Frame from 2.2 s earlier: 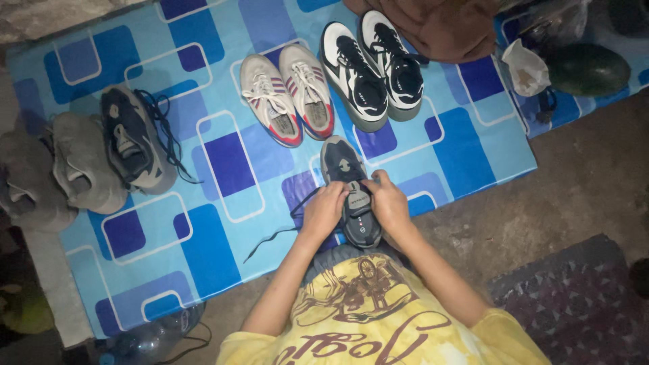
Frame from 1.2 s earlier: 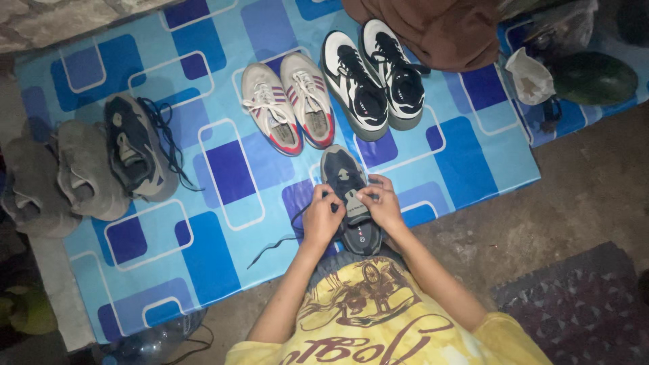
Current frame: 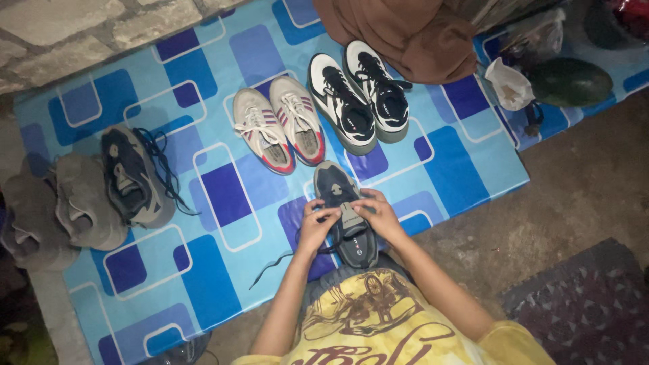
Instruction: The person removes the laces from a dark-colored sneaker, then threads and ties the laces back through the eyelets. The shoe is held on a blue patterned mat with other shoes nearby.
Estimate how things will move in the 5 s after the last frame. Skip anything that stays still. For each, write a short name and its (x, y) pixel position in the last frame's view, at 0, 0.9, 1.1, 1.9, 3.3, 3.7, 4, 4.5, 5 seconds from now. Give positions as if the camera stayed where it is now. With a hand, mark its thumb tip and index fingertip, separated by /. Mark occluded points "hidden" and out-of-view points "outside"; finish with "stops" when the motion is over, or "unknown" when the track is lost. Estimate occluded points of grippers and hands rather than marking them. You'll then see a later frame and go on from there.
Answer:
dark shoelace: (290, 253) (292, 250) (292, 249) (291, 254) (289, 257) (367, 192) (409, 184) (365, 202) (401, 188)
left hand: (337, 216)/(336, 210) (346, 214)/(341, 209) (344, 214)/(340, 210) (339, 213)/(339, 208) (339, 215)/(335, 209) (344, 218)/(341, 202) (349, 221)/(332, 199) (352, 233)/(333, 238) (346, 236)/(330, 227)
right hand: (357, 211)/(353, 205) (357, 209)/(352, 201) (358, 209)/(353, 201) (353, 207)/(351, 205) (350, 208)/(350, 205) (392, 186)/(392, 184) (476, 167)/(480, 165) (369, 209)/(364, 195) (441, 173)/(436, 172)

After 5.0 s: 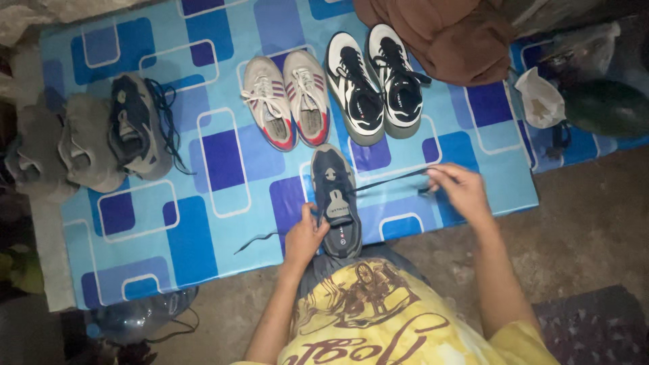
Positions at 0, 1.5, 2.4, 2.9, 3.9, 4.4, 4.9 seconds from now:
dark shoelace: (385, 181) (346, 200) (382, 210) (396, 185) (342, 175) (338, 177) (336, 175)
left hand: (327, 221)/(313, 210) (286, 219)/(282, 216) (343, 176)/(347, 160) (348, 227)/(334, 202) (343, 225)/(340, 211) (322, 204)/(317, 189) (320, 186)/(320, 180)
right hand: (431, 175)/(427, 173) (379, 200)/(378, 198) (329, 224)/(324, 217) (457, 164)/(456, 155) (357, 194)/(353, 185) (340, 190)/(338, 186) (332, 194)/(329, 182)

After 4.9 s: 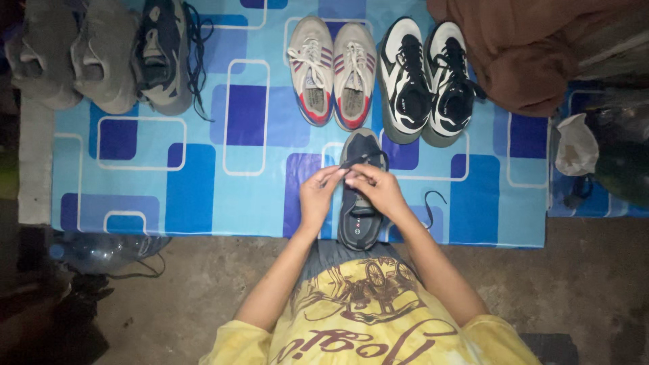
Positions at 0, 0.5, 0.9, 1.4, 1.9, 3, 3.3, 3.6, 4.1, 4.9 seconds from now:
navy and grey sneaker: (362, 191) (358, 188) (360, 186) (361, 186) (359, 187) (361, 191) (363, 194) (361, 193) (358, 191) (365, 203)
dark shoelace: (360, 164) (363, 173) (355, 169) (358, 169) (356, 178) (405, 206) (426, 210) (414, 218) (402, 212) (402, 212)
left hand: (342, 172)/(343, 166) (353, 196)/(340, 168) (357, 202)/(345, 186) (356, 204)/(349, 189) (349, 200)/(339, 178) (348, 198)/(340, 182) (352, 197)/(341, 181) (347, 193)/(338, 173) (345, 192)/(336, 172) (356, 208)/(360, 197)
right hand: (351, 183)/(349, 169) (364, 171)/(359, 165) (353, 178)/(351, 176) (354, 179)/(353, 176) (359, 193)/(359, 187) (468, 238)/(463, 233) (370, 204)/(375, 191) (359, 214)/(363, 209) (379, 290)/(386, 287) (411, 246)/(411, 240)

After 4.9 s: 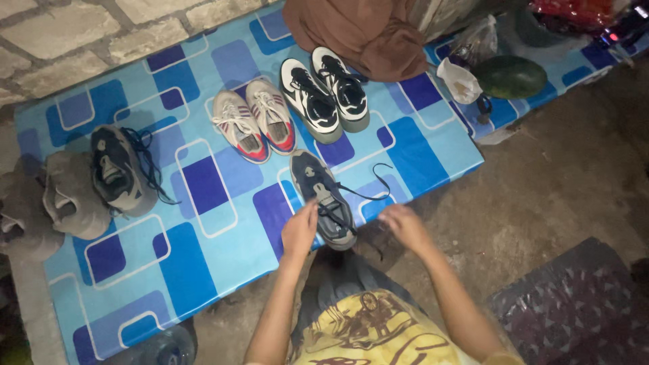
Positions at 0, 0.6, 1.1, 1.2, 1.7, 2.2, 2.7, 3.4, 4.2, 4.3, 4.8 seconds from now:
dark shoelace: (363, 196) (369, 199) (364, 170) (374, 122) (366, 198) (376, 196) (361, 182) (347, 165) (346, 171) stops
left hand: (316, 206)/(317, 198) (320, 210)/(324, 203) (322, 208)/(325, 200) (322, 208)/(324, 200) (326, 208)/(327, 198) (325, 201)/(329, 193) (347, 204)/(347, 196) (333, 206)/(326, 198) (336, 205)/(331, 199) (336, 206)/(331, 199) (326, 213)/(312, 194)
right hand: (384, 220)/(383, 216) (389, 171)/(389, 170) (401, 89)/(397, 78) (422, 59)/(424, 41) (373, 186)/(367, 185) (405, 162)/(402, 165) (370, 152)/(370, 157) (352, 186)/(350, 185) (344, 192)/(344, 187) (342, 191)/(341, 187) (338, 195)/(337, 189)

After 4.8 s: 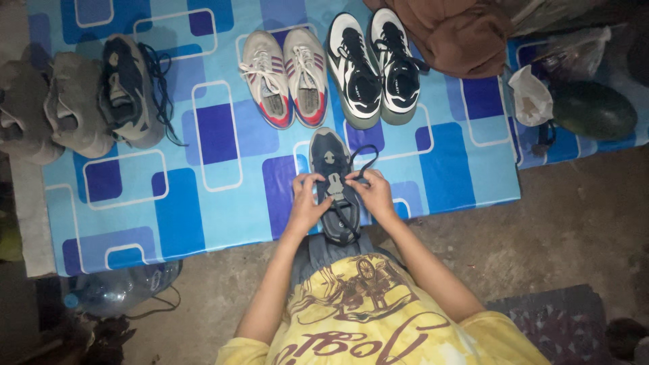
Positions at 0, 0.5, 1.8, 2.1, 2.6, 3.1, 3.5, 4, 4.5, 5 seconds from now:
dark shoelace: (361, 160) (360, 166) (348, 198) (350, 199) (370, 188) (387, 201) (343, 208) (341, 212) (342, 215) (335, 210)
left hand: (331, 200)/(321, 177) (337, 193)/(338, 182) (329, 200)/(337, 192) (343, 209)/(343, 171) (346, 208)/(346, 171) (337, 201)/(334, 171) (325, 205)/(321, 186) (328, 208)/(322, 187) (329, 207)/(327, 198) (320, 198)/(318, 195)
right hand: (349, 184)/(350, 177) (344, 201)/(351, 173) (350, 186)/(347, 181) (351, 188)/(345, 185) (401, 185)/(393, 183) (443, 190)/(434, 184) (355, 200)/(360, 188) (347, 206)/(357, 204) (353, 221)/(351, 216) (348, 229)/(345, 215)

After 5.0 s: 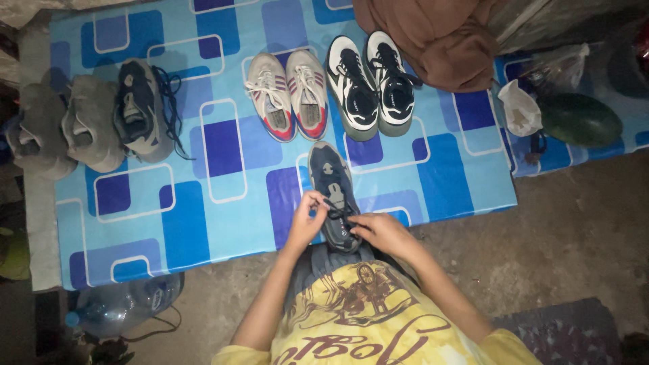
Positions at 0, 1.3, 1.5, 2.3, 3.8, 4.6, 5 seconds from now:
dark shoelace: (340, 214) (372, 182) (374, 170) (361, 183) (322, 204) (358, 183) (357, 184)
left hand: (325, 203)/(323, 200) (339, 225)/(334, 221) (336, 230)/(331, 225) (342, 212)/(332, 192) (283, 210)/(278, 214) (346, 212)/(345, 203) (347, 212)/(347, 204)
right hand: (352, 232)/(349, 219) (397, 181)/(392, 174) (395, 179)/(396, 172) (359, 201)/(360, 188) (413, 143)/(416, 132) (359, 201)/(360, 193) (358, 201)/(359, 193)

